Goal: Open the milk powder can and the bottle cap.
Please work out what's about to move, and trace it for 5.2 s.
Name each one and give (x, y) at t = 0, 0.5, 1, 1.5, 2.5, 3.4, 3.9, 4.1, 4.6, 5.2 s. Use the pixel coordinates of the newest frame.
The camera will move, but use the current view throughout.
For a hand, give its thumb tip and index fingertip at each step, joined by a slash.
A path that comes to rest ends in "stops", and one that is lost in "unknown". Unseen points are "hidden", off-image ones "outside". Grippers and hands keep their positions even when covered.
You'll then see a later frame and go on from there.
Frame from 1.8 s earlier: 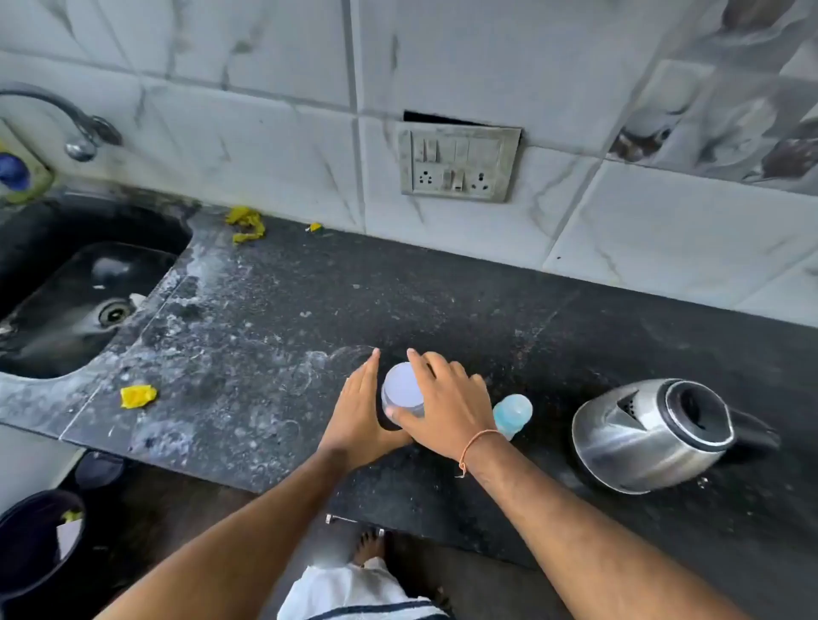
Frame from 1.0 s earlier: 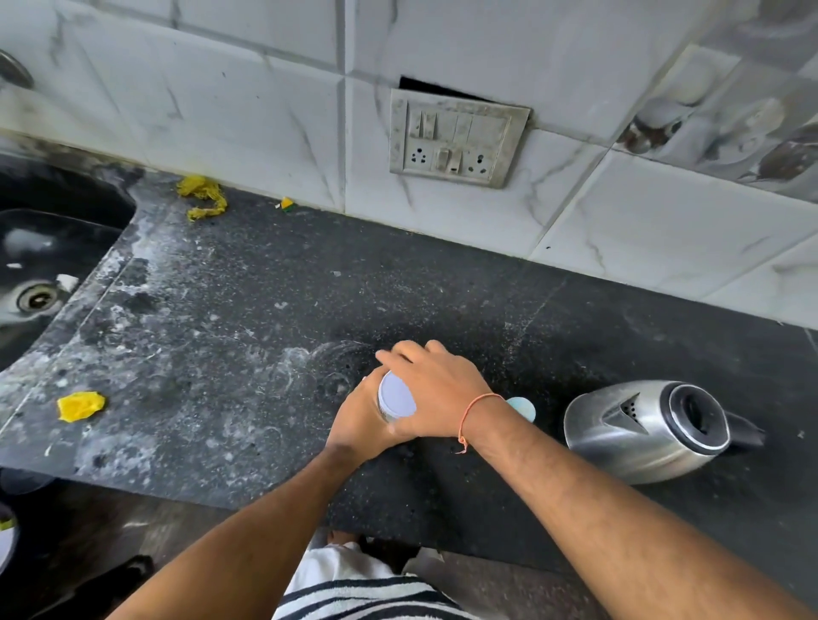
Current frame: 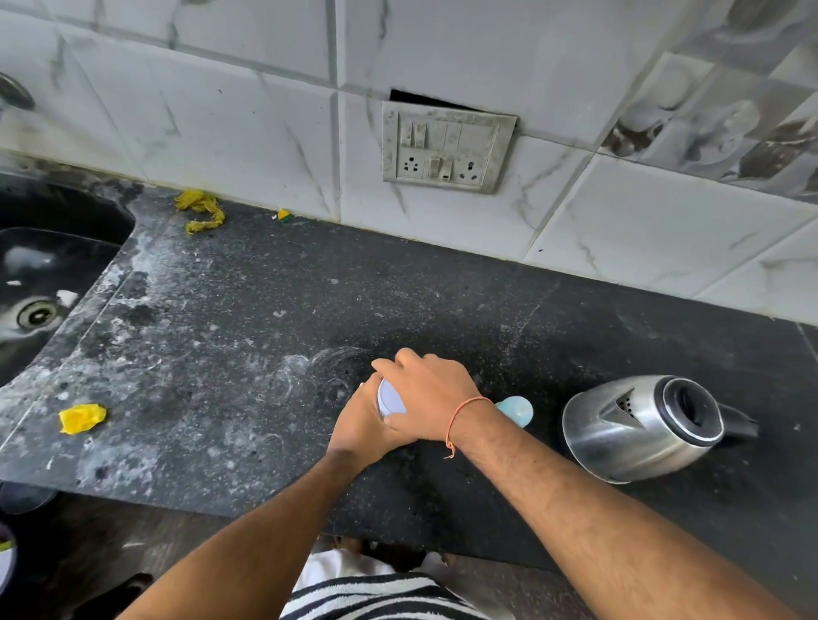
round lavender lid: (392, 398) (392, 397) (404, 336) (413, 342) stops
clear bottle cap: (518, 410) (518, 410) (518, 410) (518, 410) (518, 410) (513, 408) (524, 390) (529, 333) (493, 342) (492, 348)
left hand: (428, 415)/(408, 380) (428, 423)/(406, 381) (427, 428)/(405, 375) (427, 428)/(406, 376) (439, 440)/(376, 346) (519, 434)/(513, 410) (527, 430)/(509, 409) (525, 429)/(507, 401) stops
right hand: (388, 412)/(378, 358) (391, 420)/(387, 367) (397, 339)/(396, 314) (424, 330)/(420, 340) (475, 340)/(489, 346) (499, 413)/(521, 400) (518, 393)/(527, 381) (522, 338)/(533, 322) (483, 355)/(499, 332) (488, 369)/(508, 331)

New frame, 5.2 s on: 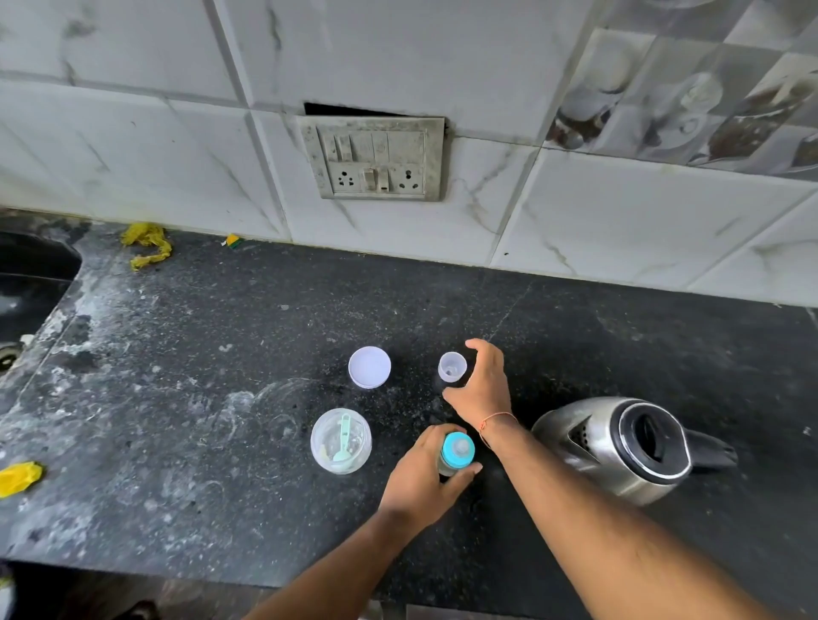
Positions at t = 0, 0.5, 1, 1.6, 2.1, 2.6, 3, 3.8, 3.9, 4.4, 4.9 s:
small baby bottle: (449, 464) (443, 462) (438, 461) (437, 463) (437, 464) (439, 465) (441, 464) (440, 459) (439, 458) (438, 458) (427, 485)
teal nipple ring: (459, 449) (451, 445) (451, 455) (451, 455) (454, 450) (458, 450) (458, 441) (456, 360) (452, 361) (448, 363) (448, 367)
left hand: (480, 465)/(464, 431) (470, 474)/(469, 442) (471, 480)/(459, 449) (470, 478)/(462, 449) (471, 477)/(466, 444) (473, 475)/(468, 436) (473, 471)/(461, 434) (473, 470)/(462, 436) (475, 470)/(462, 434) (475, 472)/(454, 421) (383, 533)/(347, 520)
right hand: (444, 393)/(466, 349) (425, 453)/(461, 425) (470, 466)/(440, 426) (457, 463)/(445, 431) (454, 460)/(436, 409) (455, 469)/(452, 411) (453, 461)/(457, 419) (460, 373)/(450, 351) (455, 373)/(444, 344) (448, 378)/(442, 340) (351, 422)/(349, 418)

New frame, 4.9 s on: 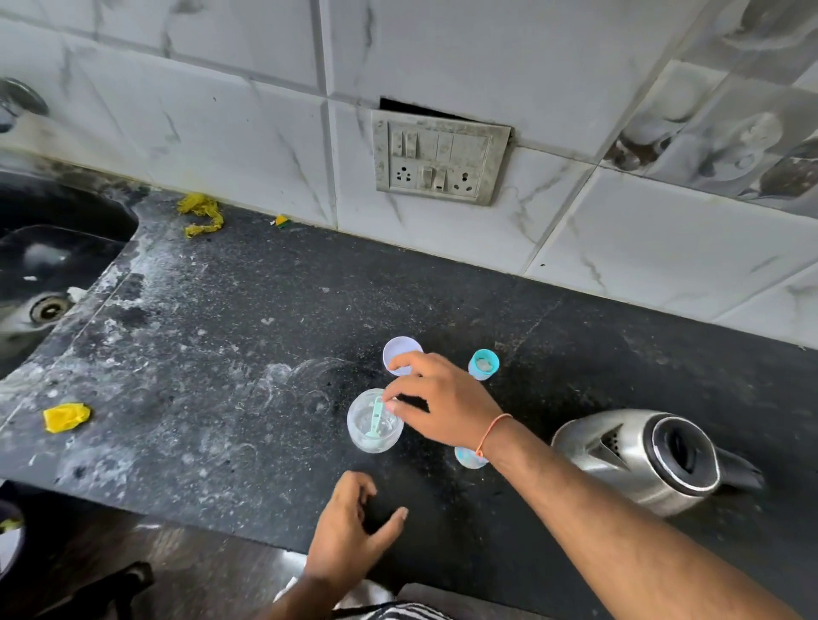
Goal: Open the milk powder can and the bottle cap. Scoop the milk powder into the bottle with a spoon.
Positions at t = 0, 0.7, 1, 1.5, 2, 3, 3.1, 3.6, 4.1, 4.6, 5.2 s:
clear plastic powder jar: (374, 422) (370, 406) (373, 396) (380, 390) (390, 392) (396, 391) (396, 389) (405, 392) (410, 390) (411, 390) (389, 382)
mint green measuring scoop: (376, 419) (380, 413) (382, 410) (387, 405) hidden hidden hidden hidden hidden (411, 389) (426, 390)
left hand: (405, 513)/(372, 496) (389, 434)/(363, 368) (391, 427)/(364, 359) (389, 419)/(365, 351) (398, 421)/(380, 356) (408, 420)/(387, 353) (408, 417)/(390, 352) (413, 417)/(399, 354) (421, 419)/(407, 351) (420, 416)/(405, 350) (403, 414)/(373, 350)
right hand: (391, 401)/(388, 398) (405, 410)/(400, 401) (410, 415)/(407, 408) (400, 399)/(397, 387) (397, 400)/(417, 400) (407, 409)/(409, 406) (406, 410)/(408, 409) (407, 416)/(405, 413) (412, 409)/(406, 409) (421, 386)/(416, 383) (447, 391)/(436, 392)

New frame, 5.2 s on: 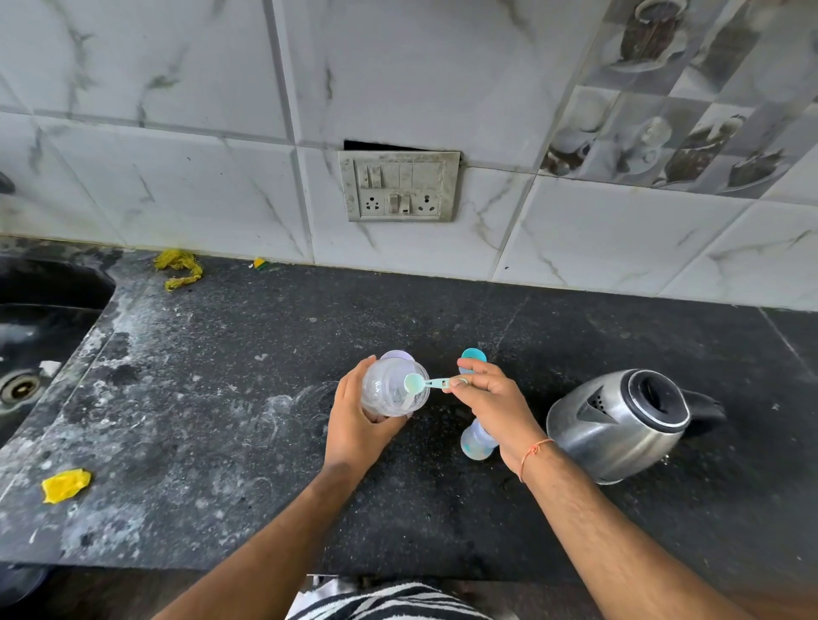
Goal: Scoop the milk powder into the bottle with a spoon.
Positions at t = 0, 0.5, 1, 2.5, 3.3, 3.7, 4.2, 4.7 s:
clear plastic powder jar: (394, 387) (405, 399) (404, 401) (417, 385) (419, 376) (395, 372) (392, 414) (389, 418)
mint green measuring scoop: (431, 384) (513, 414) (505, 427) hidden hidden (435, 378) (508, 423) (500, 432)
left hand: (412, 413)/(375, 360) (420, 426)/(388, 372) (418, 430)/(385, 375) (426, 412)/(405, 351) (421, 396)/(406, 339) (409, 399)/(375, 343) (416, 444)/(379, 394) (403, 461)/(371, 387)
right hand: (449, 381)/(441, 383) (533, 409)/(528, 421) (517, 430)/(518, 434) (447, 399)/(452, 400) (435, 394)/(423, 401) (457, 387)/(444, 395) (530, 429)/(521, 431) (519, 441)/(516, 437)

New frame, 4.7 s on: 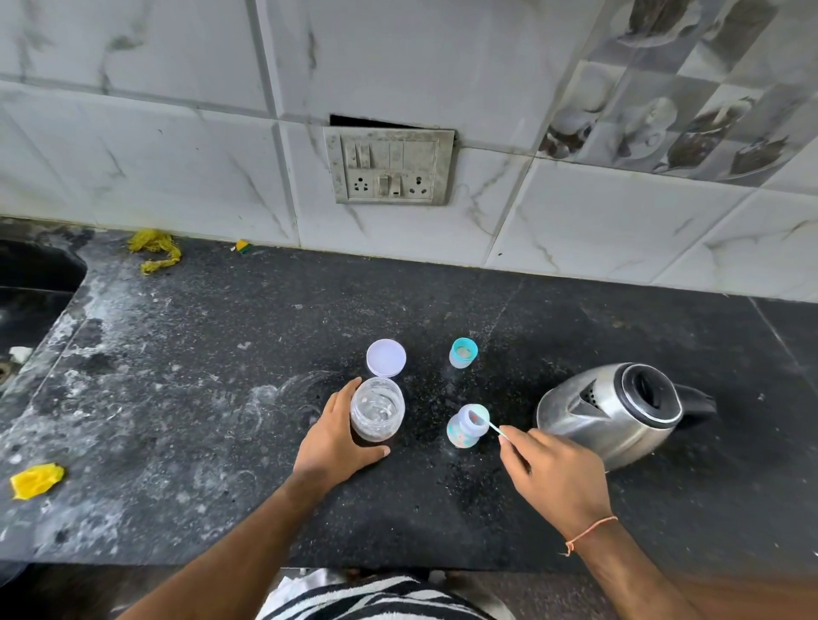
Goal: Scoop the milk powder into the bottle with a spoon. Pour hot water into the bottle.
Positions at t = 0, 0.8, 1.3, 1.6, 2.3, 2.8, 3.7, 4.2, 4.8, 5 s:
mint green measuring scoop: (491, 426) (389, 397) (381, 414) stops
steel electric kettle: (612, 412) (612, 412) (612, 412) (612, 412) (612, 412) (610, 415) (594, 415) (591, 426) (584, 426) (582, 426)
left hand: (391, 454)/(359, 378) (326, 388)/(356, 370) (369, 358)/(394, 351) (419, 357)/(441, 346) (643, 451)/(611, 361) (599, 427)/(582, 380) (500, 440)/(495, 411) (502, 446)/(492, 413) stops
right hand: (510, 436)/(507, 432) (399, 392)/(404, 395) (440, 393)/(436, 385) (491, 398)/(484, 386) (702, 386)/(693, 380) (722, 366)/(675, 413) (686, 356)/(657, 398) (648, 351)/(673, 406) (622, 347)/(667, 400) (619, 348)/(666, 401)

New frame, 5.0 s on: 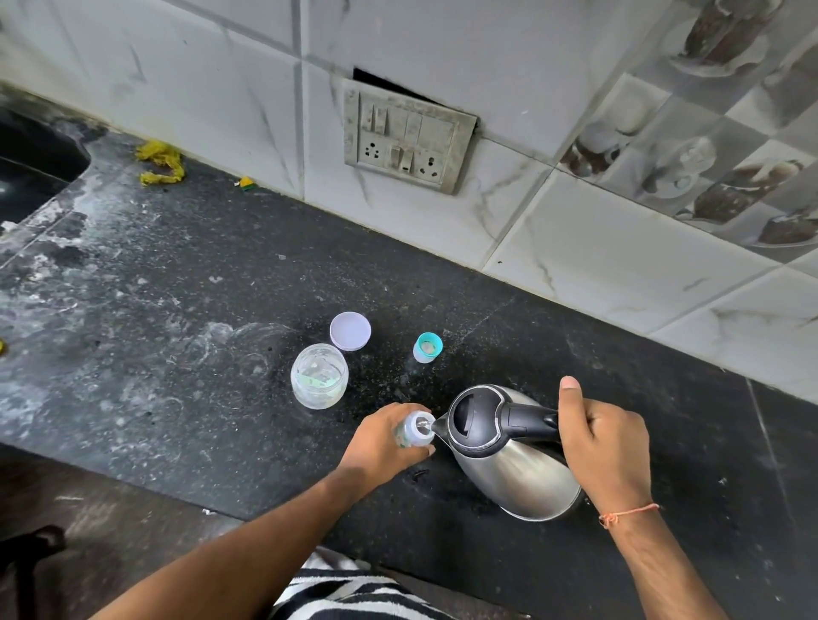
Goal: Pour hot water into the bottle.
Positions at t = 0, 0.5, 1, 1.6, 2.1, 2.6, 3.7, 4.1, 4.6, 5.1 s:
right hand: (566, 381)/(596, 449) (564, 379)/(592, 446) (561, 378)/(589, 446) (561, 374)/(584, 448) (557, 376)/(577, 448) (555, 375)/(578, 446) (554, 380)/(579, 449) (552, 380)/(575, 448) (569, 381)/(602, 450) (620, 403)/(603, 453)

